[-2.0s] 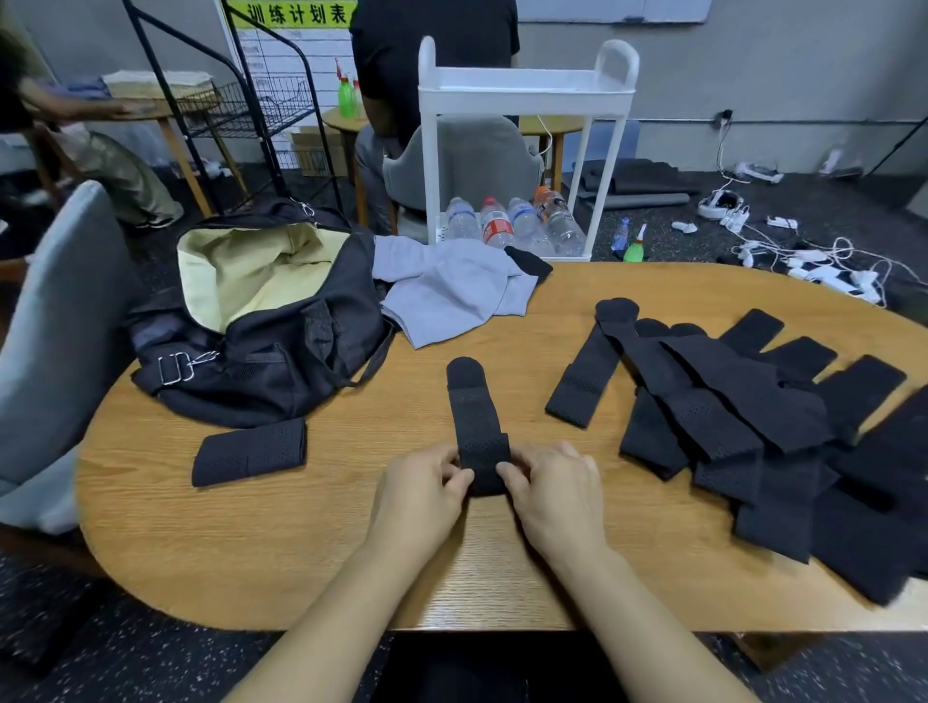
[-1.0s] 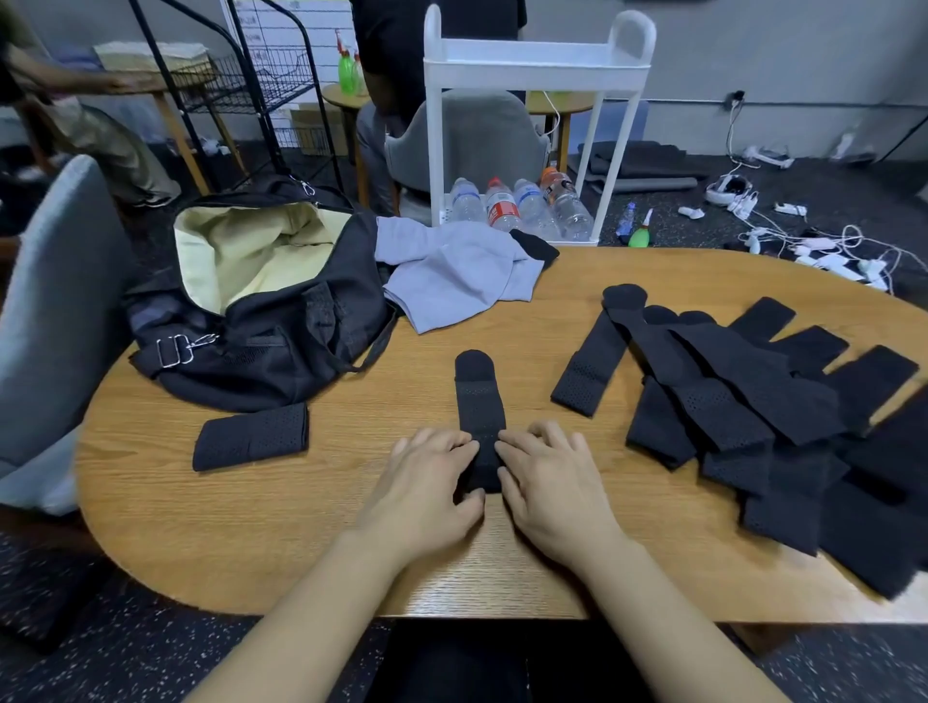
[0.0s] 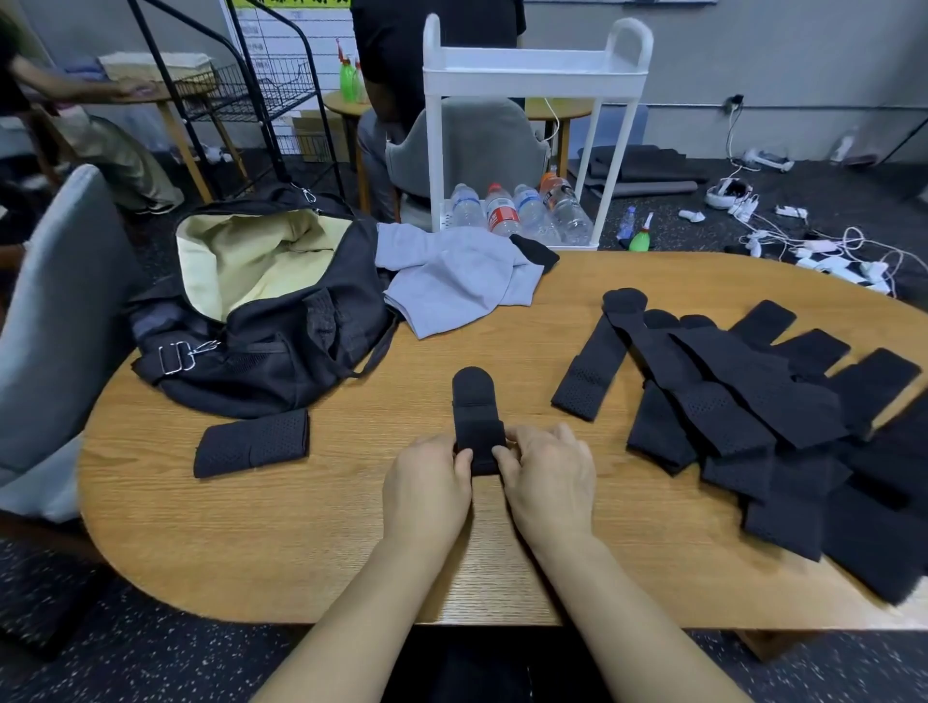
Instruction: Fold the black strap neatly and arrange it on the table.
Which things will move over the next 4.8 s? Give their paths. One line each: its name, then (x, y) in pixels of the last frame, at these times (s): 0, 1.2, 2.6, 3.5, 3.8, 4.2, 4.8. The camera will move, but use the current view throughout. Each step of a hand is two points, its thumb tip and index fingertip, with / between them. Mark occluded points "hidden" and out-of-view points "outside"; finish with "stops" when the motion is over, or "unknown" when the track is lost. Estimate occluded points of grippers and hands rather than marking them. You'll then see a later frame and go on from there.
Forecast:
black elastic strap: (477, 423) (475, 456) (478, 434) (361, 428) (324, 425) stops
left hand: (466, 440)/(466, 435) (460, 510)/(474, 447) (462, 422)/(462, 401) (344, 463)/(348, 439) (311, 462)/(313, 441) (345, 458)/(354, 437) (589, 397)/(594, 377)
right hand: (500, 436)/(504, 433) (483, 504)/(491, 491) (505, 457)/(499, 444) (372, 455)/(375, 426) (342, 436)/(340, 408) (425, 429)/(433, 387) (701, 432)/(702, 385)

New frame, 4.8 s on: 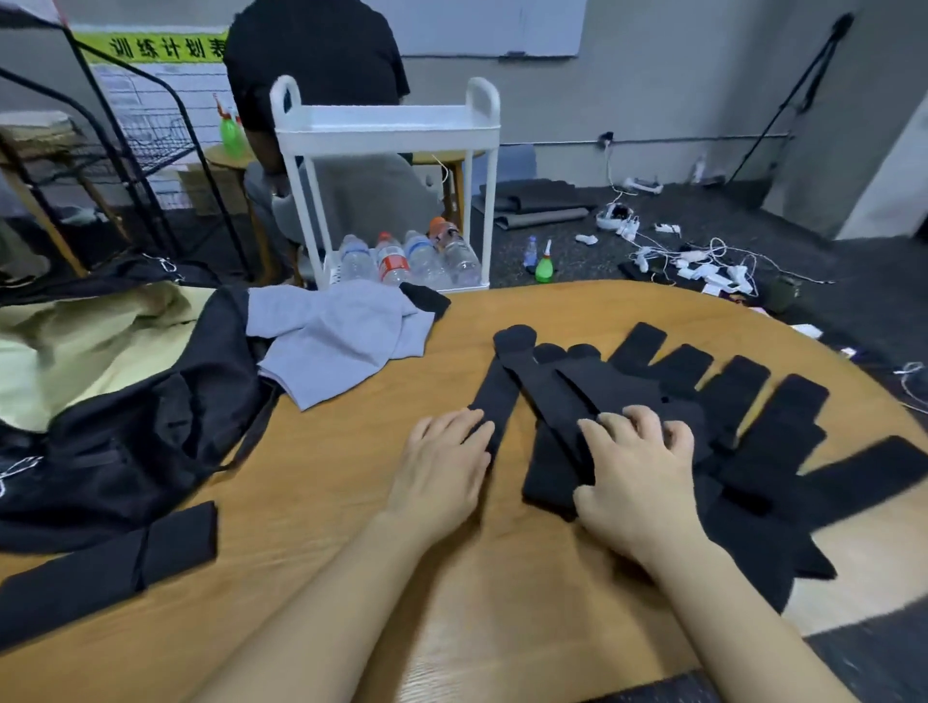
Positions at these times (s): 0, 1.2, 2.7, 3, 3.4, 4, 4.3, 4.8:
black elastic strap: (563, 410) (422, 487) (413, 510) (415, 507) (414, 514) (405, 503) (406, 492) (408, 491)
black elastic strap: (494, 401) (471, 436) stops
left hand: (482, 451)/(487, 427) (340, 535)/(345, 495) (394, 634)/(402, 587) (397, 635)/(403, 587) (402, 628)/(408, 576) (412, 601)/(397, 543) (399, 559)/(377, 503) (404, 565)/(397, 499)
right hand: (588, 474)/(584, 423) (401, 619)/(408, 627) (427, 490)/(388, 461) (435, 466)/(395, 436) (429, 462)/(406, 427) (420, 610)/(423, 540) (420, 558)/(430, 518) (426, 568)/(434, 539)

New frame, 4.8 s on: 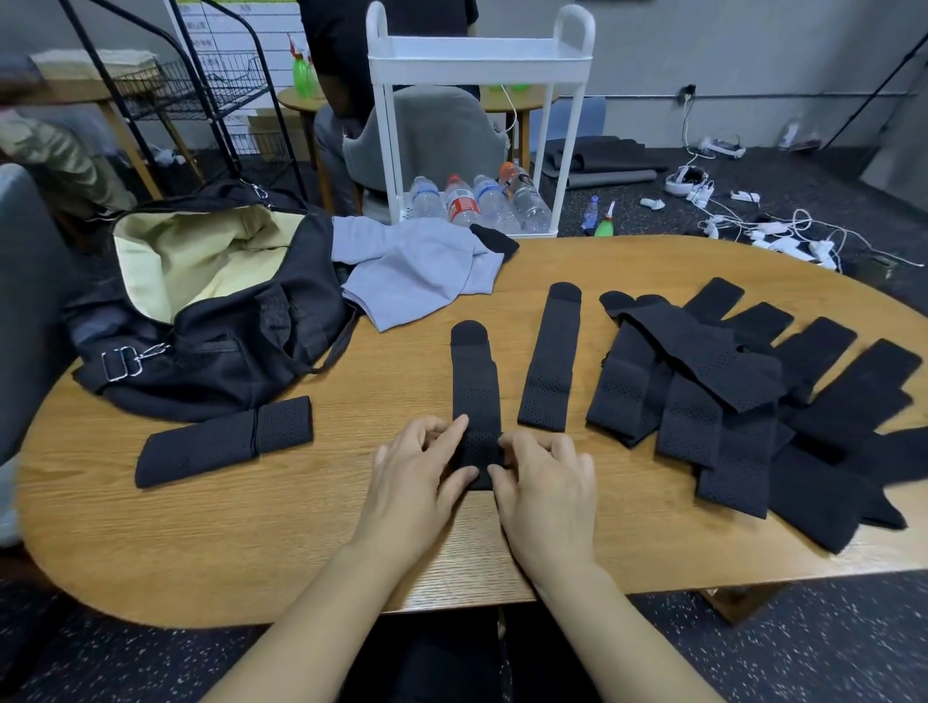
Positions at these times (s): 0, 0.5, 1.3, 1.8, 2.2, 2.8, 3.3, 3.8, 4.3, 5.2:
black elastic strap: (476, 407) (474, 406) (468, 400) (467, 396) (465, 396) (465, 428) (461, 415) (453, 413) (452, 415) (457, 431)
left hand: (473, 467)/(468, 410) (489, 483)/(473, 439) (452, 461)/(457, 446) (453, 437)/(446, 400) (453, 442)/(458, 410) (458, 491)/(459, 449) (440, 452)/(437, 419) (442, 445)/(442, 402) (453, 460)/(447, 402) (437, 456)/(442, 437)
right hand: (491, 473)/(501, 447) (497, 479)/(494, 452) (482, 457)/(497, 458) (477, 443)/(494, 422) (483, 444)/(485, 432) (486, 501)/(481, 477) (487, 439)/(483, 444) (480, 453)/(478, 430) (486, 453)/(476, 439) (474, 448)/(481, 428)

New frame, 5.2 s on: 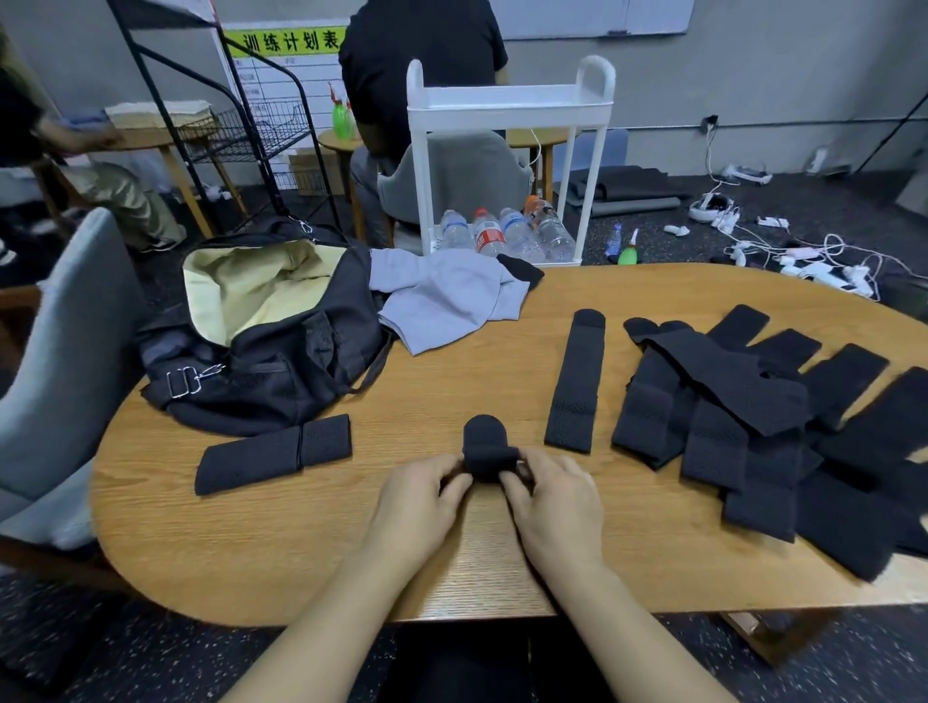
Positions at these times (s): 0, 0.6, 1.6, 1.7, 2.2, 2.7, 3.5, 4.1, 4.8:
black elastic strap: (487, 449) (483, 445) (477, 443) (457, 442) (372, 430) stops
black elastic strap: (577, 381) (577, 381) (577, 381) (577, 381) (577, 381) (577, 381) (553, 412) (515, 461) (518, 446)
left hand: (468, 472)/(472, 454) (461, 440)/(463, 453) (467, 478)/(475, 448) (443, 485)/(449, 453) (357, 470)/(358, 442) (431, 460)/(437, 432) (553, 457)/(559, 418) (490, 537)/(508, 516) (514, 538)/(522, 514)
right hand: (503, 465)/(509, 447) (498, 432)/(511, 448) (493, 477)/(489, 452) (474, 475)/(466, 451) (393, 475)/(382, 440) (496, 454)/(486, 413) (597, 449)/(584, 421) (525, 511)/(505, 493) (519, 410)/(504, 388)

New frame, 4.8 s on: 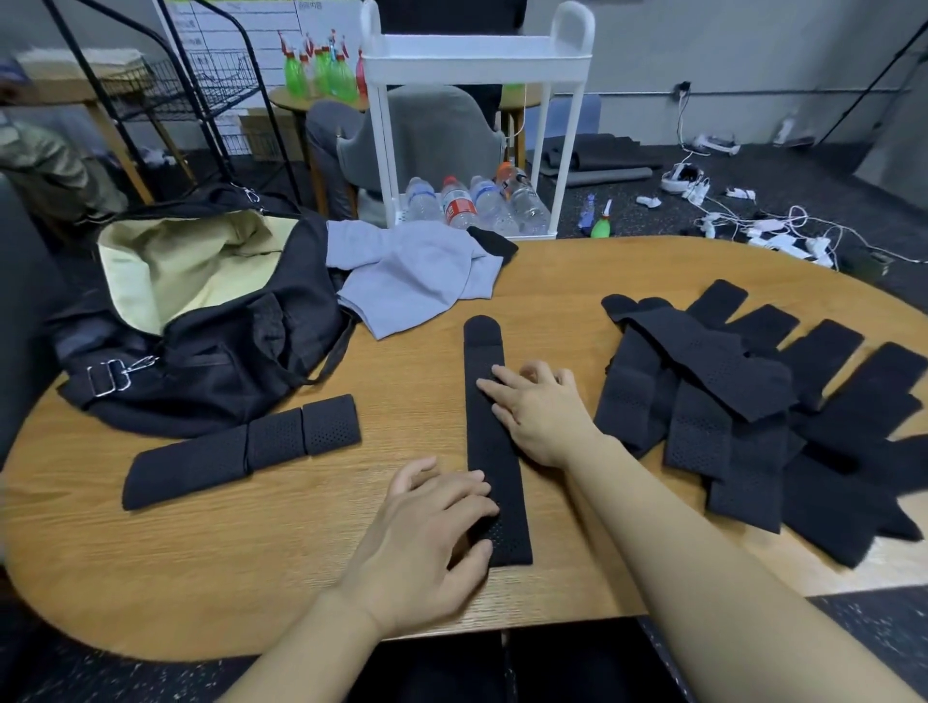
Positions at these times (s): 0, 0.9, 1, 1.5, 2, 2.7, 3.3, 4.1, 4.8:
black elastic strap: (493, 438) (493, 425) (491, 425) (492, 421) (491, 419) (494, 422) (491, 417) (493, 445) (488, 430)
left hand: (491, 542)/(498, 515) (480, 482)/(477, 423) (478, 480)/(475, 424) (477, 466)/(485, 468) (478, 489)/(486, 468) (481, 462)/(474, 449) (481, 444)/(470, 423) (485, 500)/(489, 453) (472, 448)/(467, 442)
right hand: (493, 399)/(478, 374) (512, 474)/(513, 442) (512, 471)/(514, 441) (510, 462)/(518, 445) (515, 473)/(511, 474) (524, 457)/(523, 453) (516, 449)/(523, 439) (518, 519)/(509, 482) (515, 435)/(516, 431)

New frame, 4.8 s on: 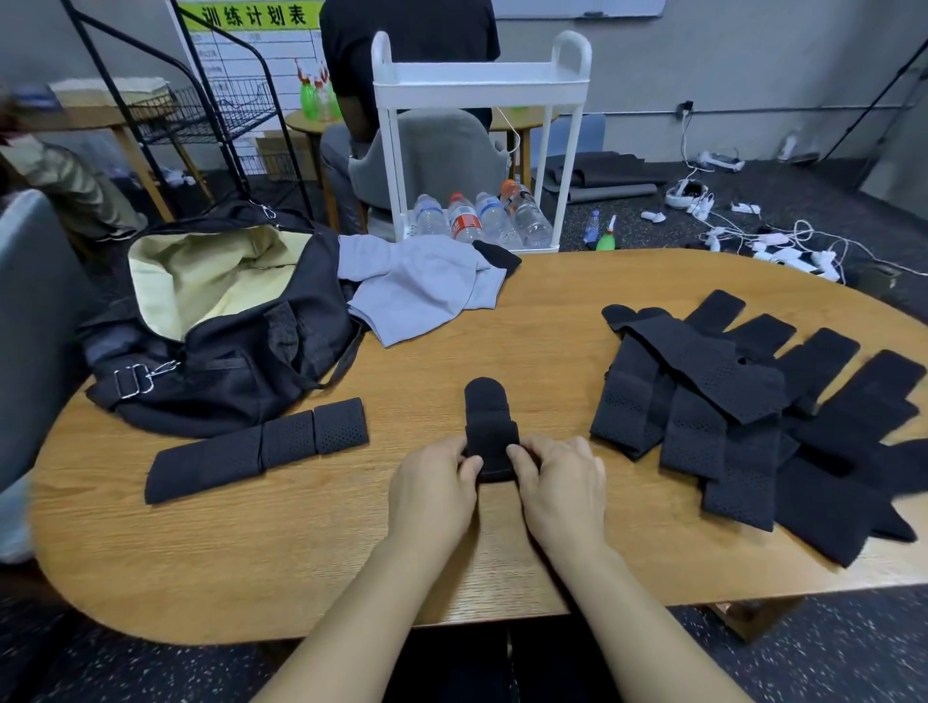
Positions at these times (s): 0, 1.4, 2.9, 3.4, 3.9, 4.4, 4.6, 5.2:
black elastic strap: (490, 432) (499, 466) (491, 435) (491, 441) (421, 474) (196, 462) (175, 452) (181, 459)
left hand: (474, 449)/(470, 443) (491, 496)/(491, 449) (473, 441)/(486, 418) (480, 458)/(486, 421) (408, 492)/(412, 438) (185, 495)/(200, 461) (173, 490)/(173, 458) (177, 485)/(178, 444)
right hand: (516, 435)/(517, 433) (530, 491)/(513, 449) (508, 435)/(499, 430) (501, 470)/(496, 450) (426, 505)/(423, 474) (193, 487)/(203, 469) (179, 478)/(189, 457) (203, 480)/(213, 449)

